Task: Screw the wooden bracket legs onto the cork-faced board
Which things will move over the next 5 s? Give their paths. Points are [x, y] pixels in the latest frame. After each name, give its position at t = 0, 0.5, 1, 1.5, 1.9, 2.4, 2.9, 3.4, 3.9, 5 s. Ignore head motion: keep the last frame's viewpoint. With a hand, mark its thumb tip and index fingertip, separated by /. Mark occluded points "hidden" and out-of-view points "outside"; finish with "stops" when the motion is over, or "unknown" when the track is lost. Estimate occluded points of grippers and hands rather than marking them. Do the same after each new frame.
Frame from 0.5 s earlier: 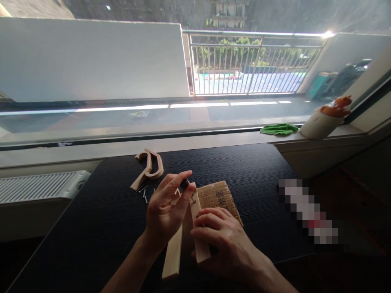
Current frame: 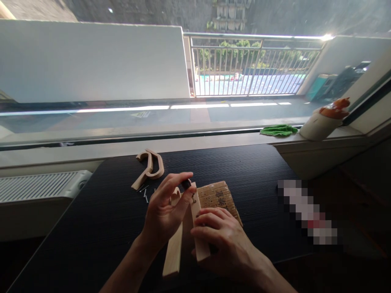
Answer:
left hand: [191, 191]/[191, 174] [189, 192]/[195, 176] [189, 193]/[194, 180] [195, 195]/[195, 180] [194, 193]/[188, 183] [196, 196]/[197, 181] [188, 193]/[187, 182] [191, 191]/[191, 181] [194, 190]/[196, 180] [192, 193]/[188, 185]
right hand: [198, 252]/[190, 236] [198, 253]/[190, 236] [260, 226]/[256, 200] [270, 228]/[271, 206] [196, 263]/[191, 236] [196, 252]/[191, 238] stops

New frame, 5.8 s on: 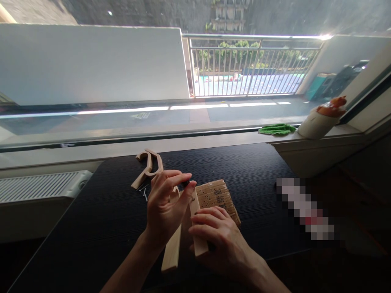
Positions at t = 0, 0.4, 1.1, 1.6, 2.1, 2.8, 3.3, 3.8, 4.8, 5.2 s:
left hand: [192, 187]/[191, 178] [190, 189]/[200, 180] [186, 187]/[190, 176] [187, 186]/[192, 172] [191, 187]/[190, 175] [191, 188]/[189, 180] [191, 188]/[194, 178] [188, 188]/[190, 179] [194, 190]/[196, 180] [189, 189]/[196, 177]

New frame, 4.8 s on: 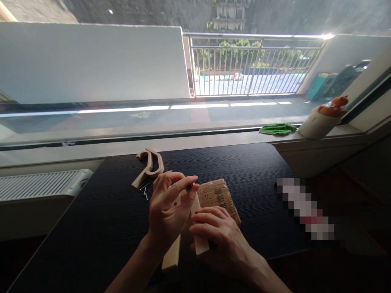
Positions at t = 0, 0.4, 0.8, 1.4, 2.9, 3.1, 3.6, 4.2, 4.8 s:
small black-handled screwdriver: [190, 187] [189, 185] [186, 184] [184, 185] [181, 185] [183, 184] [185, 185] [187, 187] [185, 182]
left hand: [194, 189]/[196, 179] [189, 188]/[196, 176] [190, 187]/[187, 174] [191, 188]/[189, 178] [187, 188]/[181, 176] [187, 188]/[187, 176] [189, 189]/[191, 176] [189, 189]/[193, 175] [188, 189]/[186, 179]

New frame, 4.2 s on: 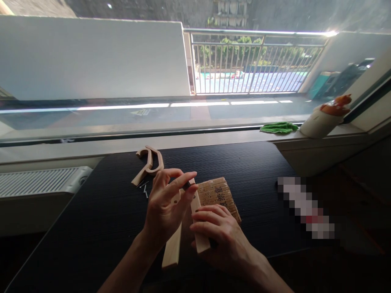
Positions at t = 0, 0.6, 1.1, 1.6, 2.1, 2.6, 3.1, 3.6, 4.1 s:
left hand: [190, 187]/[194, 173] [189, 187]/[187, 177] [191, 187]/[192, 176] [193, 189]/[193, 179] [194, 188]/[197, 177] [190, 188]/[197, 176] [188, 186]/[195, 176] [190, 186]/[198, 174] [193, 192]/[198, 185]
right hand: [196, 243]/[191, 230] [196, 245]/[191, 231] [197, 246]/[190, 231] [197, 243]/[190, 231] [197, 243]/[190, 231] [197, 243]/[190, 230] [196, 245]/[191, 231] [198, 243]/[190, 230] [203, 188]/[191, 174]

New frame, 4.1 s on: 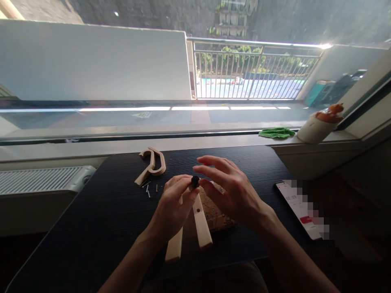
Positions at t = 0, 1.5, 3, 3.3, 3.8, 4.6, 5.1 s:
small black-handled screwdriver: [195, 182] [189, 188] [190, 183] [191, 182] [191, 184] stops
left hand: [196, 190]/[201, 184] [194, 242]/[204, 232] [191, 190]/[193, 191] [193, 191]/[195, 192] [193, 190]/[194, 193] [194, 213]/[203, 203] [195, 214]/[203, 203]
right hand: [206, 185]/[196, 173] [191, 181]/[180, 178] [192, 181]/[182, 177] [189, 185]/[192, 178] [190, 182]/[185, 180] [193, 180]/[186, 182] [185, 183]/[186, 181]

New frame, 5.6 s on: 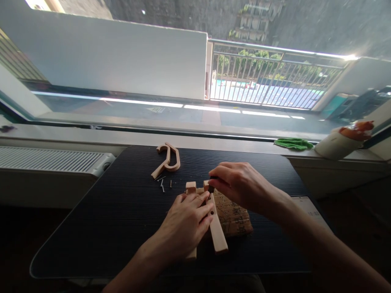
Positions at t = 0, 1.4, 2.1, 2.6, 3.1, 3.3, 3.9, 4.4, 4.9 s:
small black-handled screwdriver: [212, 186] [241, 183] [225, 182] [219, 184] [223, 181] [244, 167] [217, 181] [218, 184] [217, 184]
wooden bracket leg: [192, 221] [192, 221] [193, 187] [191, 188] [191, 188] [190, 193] [179, 222] [178, 234] [185, 232]
left hand: [212, 215]/[219, 204] [211, 217]/[216, 204] [196, 228]/[208, 219] [198, 231]/[206, 216] [201, 236]/[207, 215] [201, 225]/[206, 211] [207, 227]/[215, 217] [201, 221]/[208, 223] [194, 200]/[187, 198]
right hand: [212, 184]/[213, 183] [241, 181]/[241, 180] [219, 185]/[214, 181] [210, 188]/[202, 181] [215, 183]/[209, 174] [235, 158]/[233, 165] [208, 173]/[209, 184] [206, 177]/[207, 188] [206, 177]/[206, 188]

